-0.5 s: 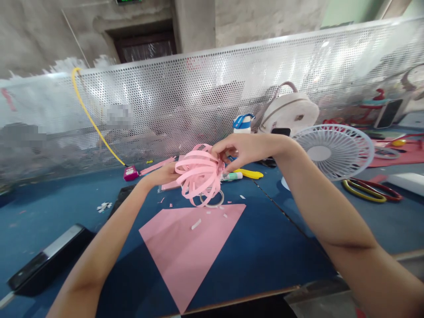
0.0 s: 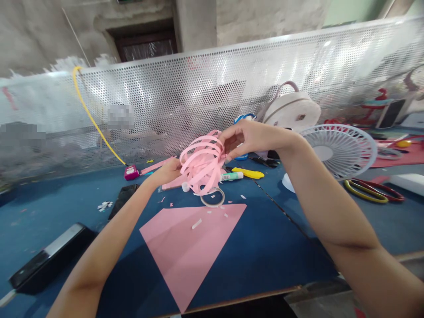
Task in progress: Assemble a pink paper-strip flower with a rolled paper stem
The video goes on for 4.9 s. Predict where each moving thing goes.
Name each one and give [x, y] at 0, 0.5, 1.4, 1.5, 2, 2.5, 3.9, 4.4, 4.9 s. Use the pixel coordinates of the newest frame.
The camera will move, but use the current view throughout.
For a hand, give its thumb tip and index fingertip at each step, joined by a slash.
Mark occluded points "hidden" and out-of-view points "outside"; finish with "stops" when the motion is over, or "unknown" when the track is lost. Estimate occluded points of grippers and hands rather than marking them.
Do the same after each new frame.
pink paper-strip flower with stem: [201, 163] [203, 156] [204, 165] [203, 166] [204, 161] [203, 158] [197, 158] [196, 158] [191, 157]
left hand: [189, 171]/[192, 174] [185, 163]/[190, 167] [190, 180]/[193, 179] [190, 181]/[191, 184] [196, 177]/[196, 173] [196, 176]/[196, 169] [194, 168]/[192, 163] [191, 169]/[189, 165] [183, 156]/[184, 156]
right hand: [224, 162]/[221, 158] [227, 152]/[222, 146] [227, 158]/[222, 154] [228, 161]/[222, 155] [228, 157]/[222, 152] [225, 154]/[222, 149] [212, 151]/[207, 142] [214, 149]/[209, 145] [208, 155]/[204, 148]

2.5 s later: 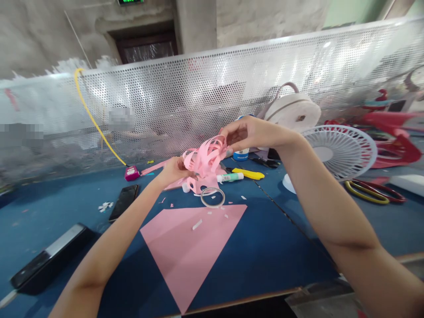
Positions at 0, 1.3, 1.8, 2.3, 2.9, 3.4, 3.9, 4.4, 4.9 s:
pink paper-strip flower with stem: [204, 159] [198, 159] [197, 159] [192, 157] [189, 159] [190, 160] [190, 158] [194, 156] [193, 157]
left hand: [197, 177]/[197, 170] [195, 168]/[192, 163] [192, 170]/[190, 165] [183, 157]/[184, 156] [185, 167]/[183, 158] unknown
right hand: [226, 155]/[222, 150] [213, 152]/[208, 143] [214, 150]/[210, 145] [209, 155]/[204, 149] [206, 156]/[202, 150] [208, 155]/[202, 150] [207, 154]/[199, 151] [209, 148]/[201, 147] [209, 147]/[203, 148]

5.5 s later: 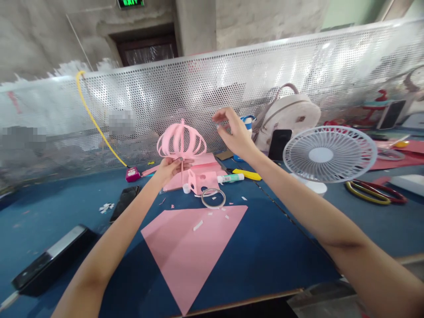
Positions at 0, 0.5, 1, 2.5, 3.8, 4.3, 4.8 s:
pink paper-strip flower with stem: [182, 143] [169, 140] [168, 138] [167, 138] [193, 163] stops
left hand: [185, 160]/[185, 161] [182, 154]/[179, 155] [180, 151]/[180, 154] [181, 152]/[181, 150] [176, 152]/[179, 150] [185, 169]/[183, 162] [187, 168]/[185, 161]
right hand: [216, 132]/[206, 122] [187, 169]/[184, 176] [190, 173]/[186, 174] [184, 165]/[198, 174] [211, 129]/[207, 128] [207, 156]/[202, 155] [207, 153]/[206, 155]

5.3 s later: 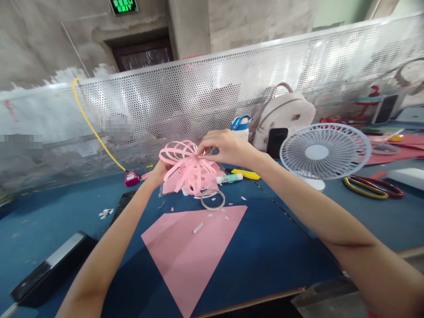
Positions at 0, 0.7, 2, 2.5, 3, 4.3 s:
pink paper-strip flower with stem: [188, 165] [189, 165] [194, 157] [179, 155] [170, 154] [171, 165]
thin roll of tape: [213, 200] [213, 200] [213, 200] [213, 200] [213, 200] [220, 190]
left hand: [187, 173]/[183, 167] [187, 177]/[186, 172] [186, 170]/[183, 176] unknown
right hand: [202, 155]/[201, 158] [204, 148]/[203, 152] [212, 138]/[208, 143] [210, 141]/[205, 142] [209, 143]/[203, 145] [221, 179]/[217, 178]

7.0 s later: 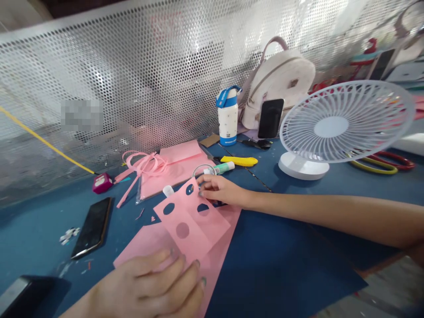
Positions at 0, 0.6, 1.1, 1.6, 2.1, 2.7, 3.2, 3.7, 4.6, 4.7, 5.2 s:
pink paper piece with round holes: [191, 220] [185, 221] [190, 229] [189, 221] stops
right hand: [198, 196]/[196, 188] [202, 198]/[196, 186] [209, 259]/[206, 244] [211, 231]/[216, 236] [209, 226]/[214, 231] [209, 225]/[215, 231] [209, 226]/[215, 231] [209, 235]/[214, 234] [211, 230]/[214, 236] stops

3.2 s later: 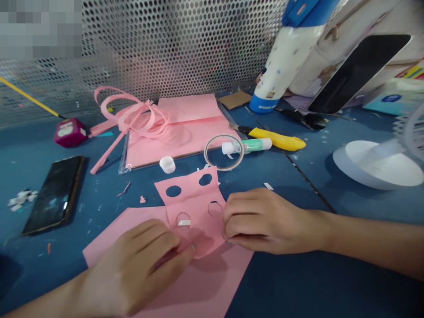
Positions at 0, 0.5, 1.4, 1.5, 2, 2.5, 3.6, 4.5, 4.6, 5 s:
pink paper piece with round holes: [193, 211] [194, 214] [194, 216] [194, 216] [193, 214] [191, 210] [188, 192] [187, 196] [186, 197] [177, 214]
left hand: [173, 256]/[192, 253] [177, 265]/[189, 262] [176, 276]/[187, 270] [175, 278]/[186, 271] [172, 281]/[188, 269] [171, 280]/[188, 269] [169, 243]/[181, 242] [169, 249]/[181, 249] [168, 249]/[182, 248] [170, 289]/[187, 281]
right hand: [228, 236]/[232, 238] [230, 253]/[231, 243] [232, 243]/[231, 246] [231, 243]/[230, 246] [230, 238]/[230, 241] [231, 233]/[228, 238] [229, 212]/[228, 220] [230, 212]/[225, 220] stops

